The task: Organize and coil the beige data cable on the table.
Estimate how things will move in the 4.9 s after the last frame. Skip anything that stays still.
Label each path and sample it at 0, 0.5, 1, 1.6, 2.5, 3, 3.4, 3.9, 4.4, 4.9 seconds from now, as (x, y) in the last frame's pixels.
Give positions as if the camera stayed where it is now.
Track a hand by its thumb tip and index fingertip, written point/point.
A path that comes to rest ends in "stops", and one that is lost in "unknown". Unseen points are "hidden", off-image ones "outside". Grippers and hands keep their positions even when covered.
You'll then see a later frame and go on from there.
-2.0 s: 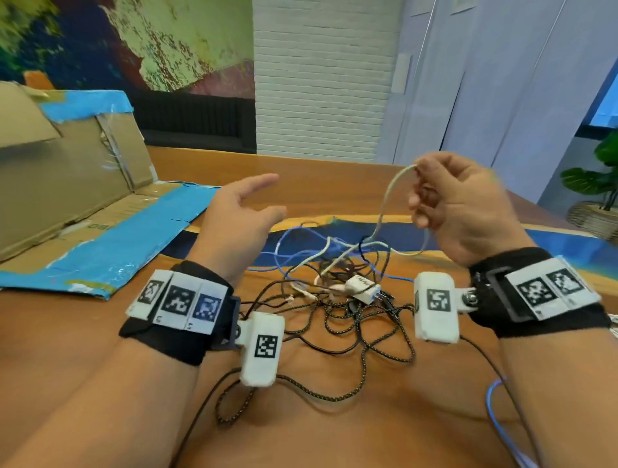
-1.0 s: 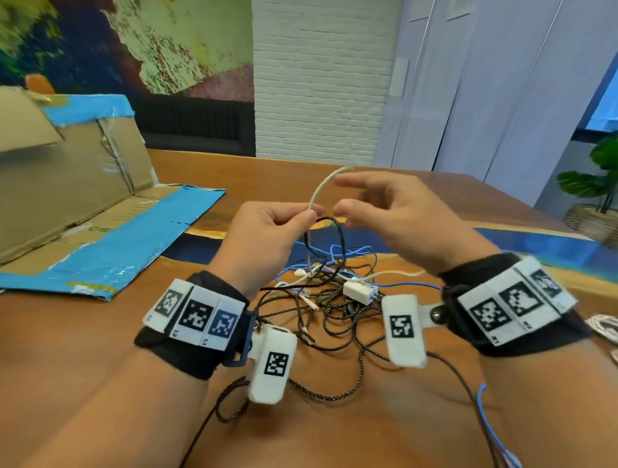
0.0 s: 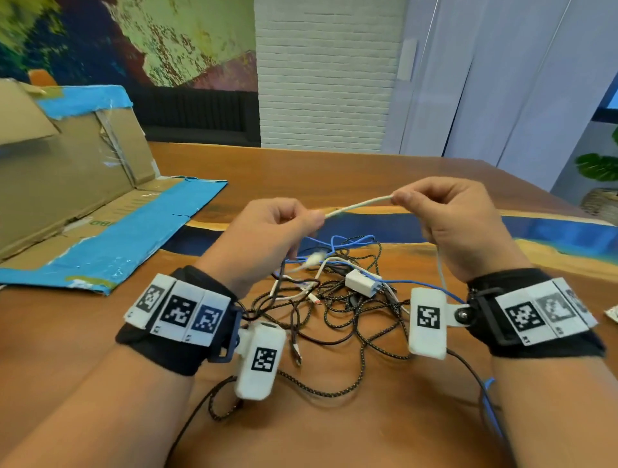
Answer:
beige data cable: (359, 205) (365, 218) (337, 204) (330, 241) (329, 243) (297, 213) (333, 231) (341, 227) (341, 231) (343, 235)
left hand: (320, 214)/(314, 240) (326, 214)/(328, 230) (294, 181)/(324, 191) (328, 227)/(347, 262) (325, 233)/(349, 259) (277, 173)/(300, 164) (325, 215)/(342, 248) (312, 190)/(327, 222) (319, 206)/(330, 236) (325, 210)/(337, 240)
right hand: (401, 193)/(394, 200) (405, 221)/(383, 169) (356, 235)/(340, 233) (352, 236)/(351, 237) (354, 231)/(353, 239) (323, 267)/(301, 263) (349, 227)/(343, 234) (342, 230)/(334, 225) (338, 240)/(338, 215) (347, 238)/(353, 223)

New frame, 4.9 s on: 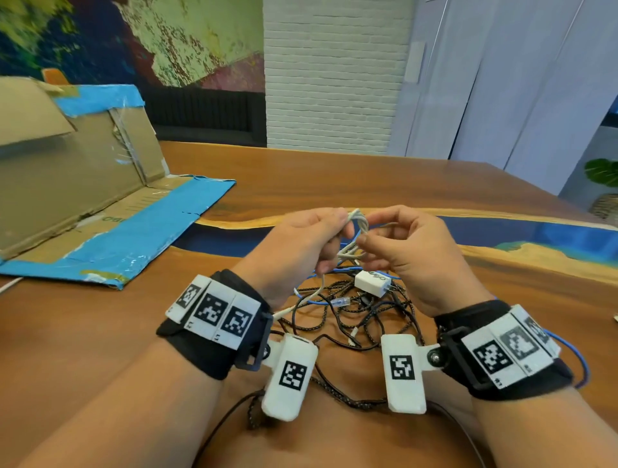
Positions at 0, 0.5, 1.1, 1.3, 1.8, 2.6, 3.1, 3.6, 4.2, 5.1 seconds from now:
beige data cable: (354, 234) (352, 228) (345, 230) (340, 221) (335, 223) (329, 222) (345, 205) (337, 216) (353, 219) (355, 218)
left hand: (337, 209)/(349, 239) (332, 209)/(342, 232) (329, 208)/(340, 231) (318, 192)/(332, 217) (307, 189)/(324, 216) (309, 195)/(321, 220) (315, 184)/(336, 210) (308, 192)/(331, 217) (334, 208)/(352, 229) (337, 214)/(347, 230)
right hand: (358, 238)/(364, 223) (353, 234)/(348, 219) (361, 233)/(356, 219) (369, 225)/(363, 198) (369, 229)/(356, 241) (365, 222)/(347, 227) (362, 221)/(358, 212) (352, 233)/(344, 226) (364, 227)/(358, 212) (348, 244)/(350, 229)

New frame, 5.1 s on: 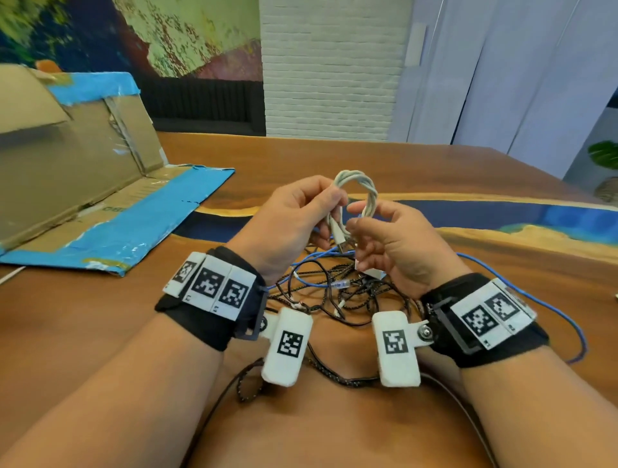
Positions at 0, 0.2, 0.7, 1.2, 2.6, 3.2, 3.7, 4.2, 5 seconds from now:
beige data cable: (353, 198) (351, 195) (326, 168) (339, 186) (349, 210) (352, 205) (361, 201) (353, 195) (347, 188)
left hand: (335, 193)/(346, 209) (331, 189)/(347, 204) (301, 165)/(317, 178) (315, 183)/(333, 169) (332, 217)/(337, 207) (340, 198)/(337, 203) (332, 218)/(339, 198) (325, 201)/(337, 190) (311, 181)/(312, 168)
right hand: (347, 225)/(350, 210) (348, 217)/(353, 196) (363, 208)/(353, 204) (355, 207)/(339, 205) (350, 235)/(340, 221) (344, 229)/(341, 226) (358, 215)/(351, 203) (363, 201)/(347, 203) (354, 194)/(356, 151)

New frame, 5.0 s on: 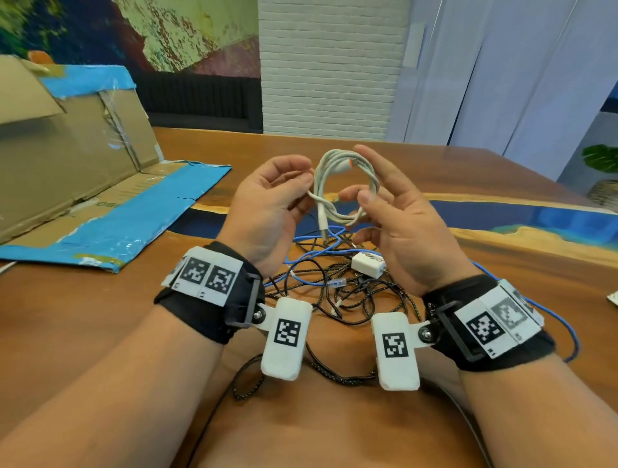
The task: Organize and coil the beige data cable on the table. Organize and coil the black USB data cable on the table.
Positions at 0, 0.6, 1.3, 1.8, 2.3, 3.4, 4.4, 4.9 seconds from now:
beige data cable: (345, 187) (344, 226) (402, 191) (614, 305) outside hidden hidden hidden
black USB data cable: (323, 291) (323, 291) (323, 291) (323, 291) (323, 291) (368, 141) (348, 203) (333, 225)
left hand: (309, 180)/(310, 166) (342, 205)/(330, 198) (314, 172)/(330, 191) unknown
right hand: (352, 193)/(354, 150) (355, 207)/(343, 187) (424, 164)/(424, 165) unknown

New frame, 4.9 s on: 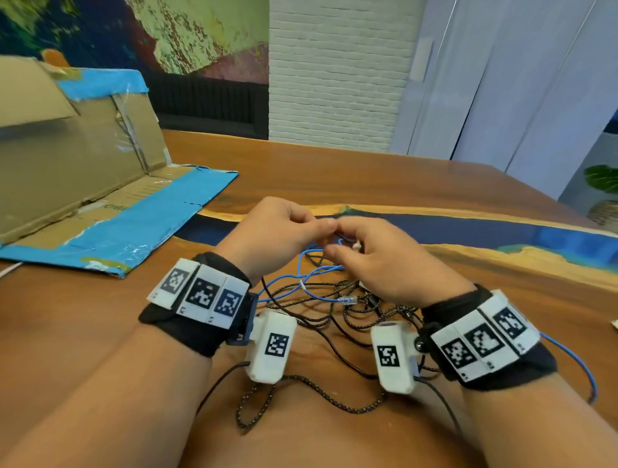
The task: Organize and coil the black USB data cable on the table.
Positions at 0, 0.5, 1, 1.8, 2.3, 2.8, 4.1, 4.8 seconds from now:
black USB data cable: (343, 241) (362, 166) (375, 200) (352, 233) (316, 231) (348, 250) (339, 239) (319, 197)
left hand: (336, 216)/(325, 245) (300, 168)/(319, 179) (342, 215)/(315, 247) (346, 229)/(368, 255) (324, 194)/(336, 174) (360, 216)/(352, 255) (342, 233)/(357, 241) (314, 175)/(342, 165)
right hand: (324, 243)/(318, 249) (427, 216)/(404, 204) (419, 182)/(404, 193) (378, 219)/(377, 229) (318, 289)/(304, 283) (373, 225)/(368, 231) (354, 242)/(363, 249) (355, 246)/(340, 233)

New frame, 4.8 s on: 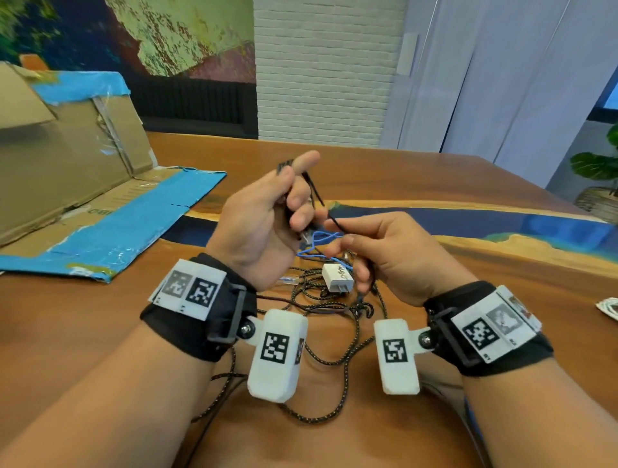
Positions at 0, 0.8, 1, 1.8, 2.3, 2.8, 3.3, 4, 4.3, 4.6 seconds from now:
black USB data cable: (304, 193) (334, 241) (333, 229) (292, 218) (336, 223) (345, 230) (332, 231) (333, 226) (313, 221) (305, 228)
left hand: (293, 170)/(322, 159) (342, 213)/(339, 261) (323, 196)/(337, 222) (292, 186)/(298, 173) (318, 183)/(344, 219) (325, 192)/(316, 224) (314, 194)/(320, 222) (313, 199)/(319, 223) (291, 187)/(300, 206) (298, 192)/(308, 212)
right hand: (339, 240)/(324, 227) (349, 218)/(343, 215) (351, 217)/(348, 205) (307, 258)/(289, 253) (391, 204)/(381, 193) (326, 242)/(322, 234) (337, 228)/(319, 227) (314, 257)/(327, 249) (356, 217)/(356, 210) (372, 214)/(366, 210)

